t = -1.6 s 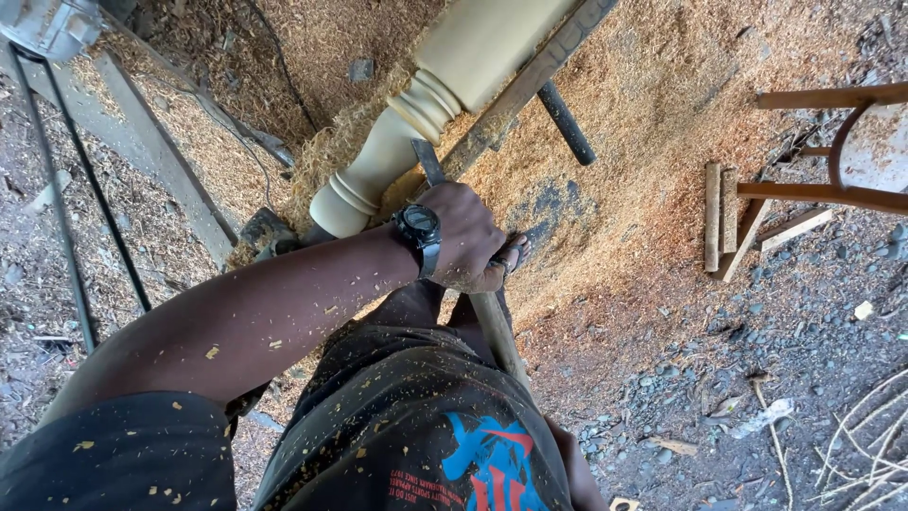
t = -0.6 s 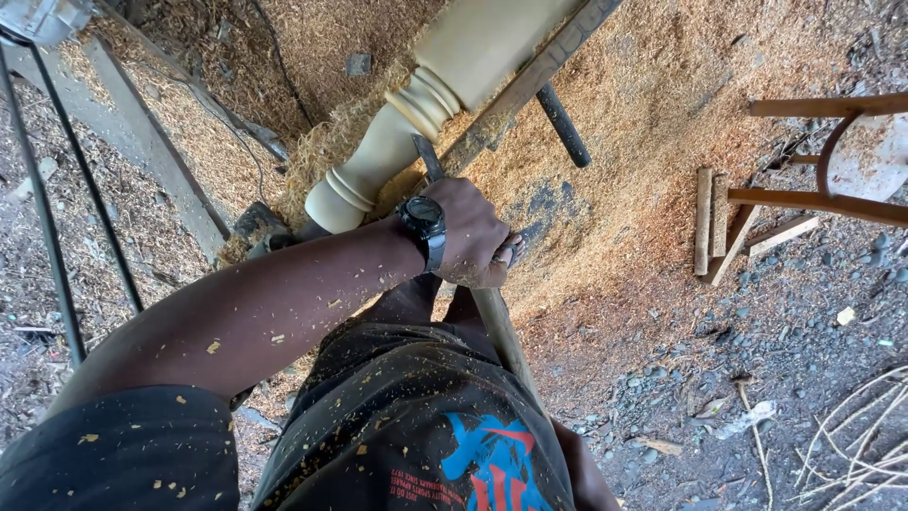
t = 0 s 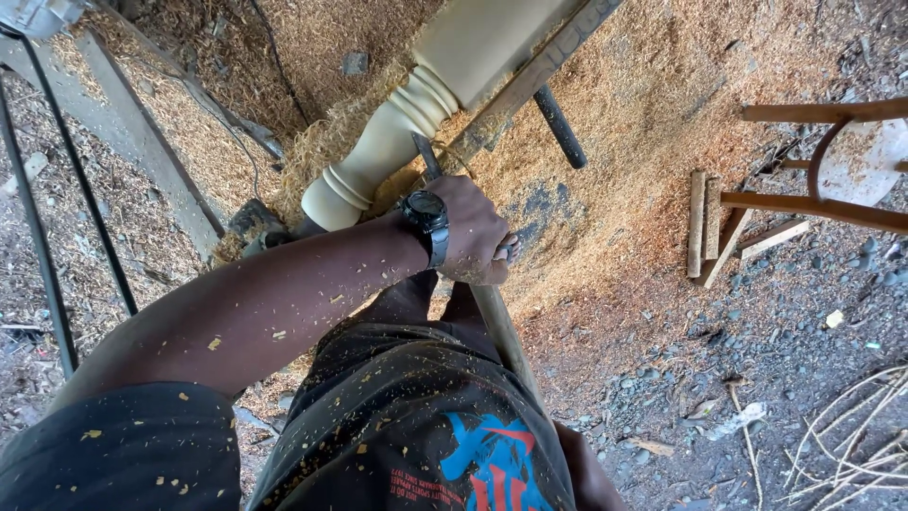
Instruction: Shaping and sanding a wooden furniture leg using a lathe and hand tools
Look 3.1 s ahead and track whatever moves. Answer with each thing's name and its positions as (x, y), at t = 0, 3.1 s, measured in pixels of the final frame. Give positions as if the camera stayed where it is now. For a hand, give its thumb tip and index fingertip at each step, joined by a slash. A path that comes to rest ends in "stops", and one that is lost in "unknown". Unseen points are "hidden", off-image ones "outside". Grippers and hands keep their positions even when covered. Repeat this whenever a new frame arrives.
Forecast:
left hand: (504, 271)/(470, 246) (460, 226)/(449, 242)
right hand: (524, 420)/(481, 422) (502, 491)/(506, 489)

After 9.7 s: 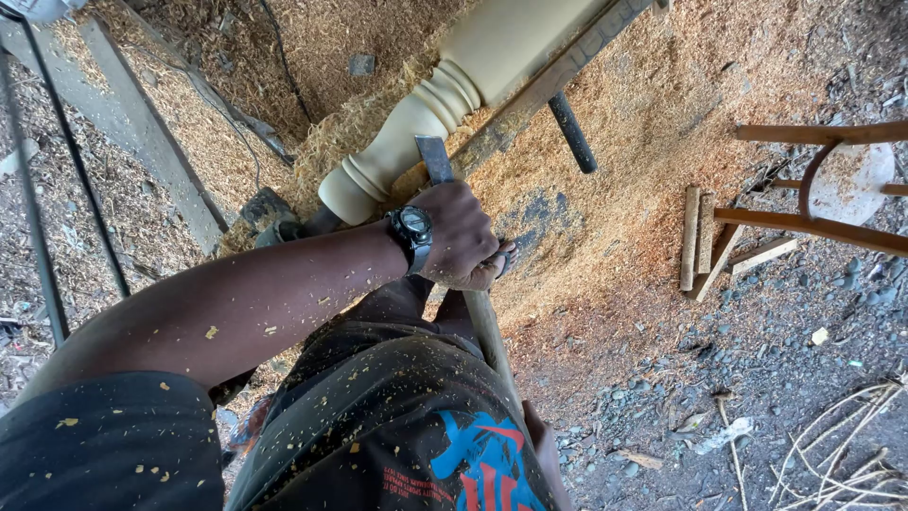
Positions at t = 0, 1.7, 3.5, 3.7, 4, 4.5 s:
left hand: (490, 263)/(463, 250) (504, 269)/(476, 244) (499, 261)/(474, 239) (501, 266)/(472, 242) (505, 274)/(475, 242) (508, 275)/(474, 244)

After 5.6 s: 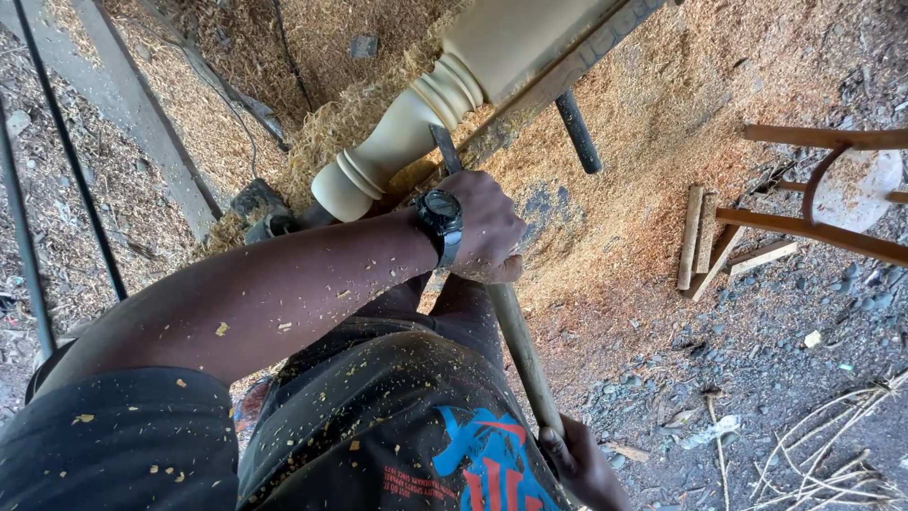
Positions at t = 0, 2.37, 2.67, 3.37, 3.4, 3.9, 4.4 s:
long wooden-handled turning chisel: (502, 295) hidden (592, 275) (559, 241) stops
left hand: (524, 270)/(492, 235) (451, 96)/(411, 82) (604, 265)/(576, 238) (569, 216)/(534, 205) (568, 216)/(534, 206) (565, 216)/(535, 204) (559, 216)/(532, 209)

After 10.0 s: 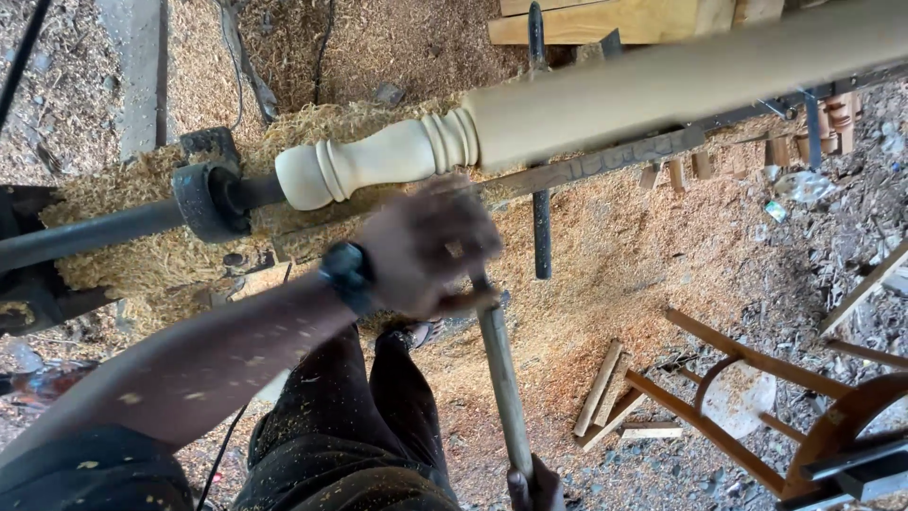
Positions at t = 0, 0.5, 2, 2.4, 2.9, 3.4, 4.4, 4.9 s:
left hand: (476, 255)/(465, 228) (517, 290)/(484, 274) (512, 279)/(491, 266) (510, 281)/(489, 269) (512, 284)/(490, 270) (507, 283)/(486, 273) (488, 292)/(472, 278) (479, 290)/(465, 281)

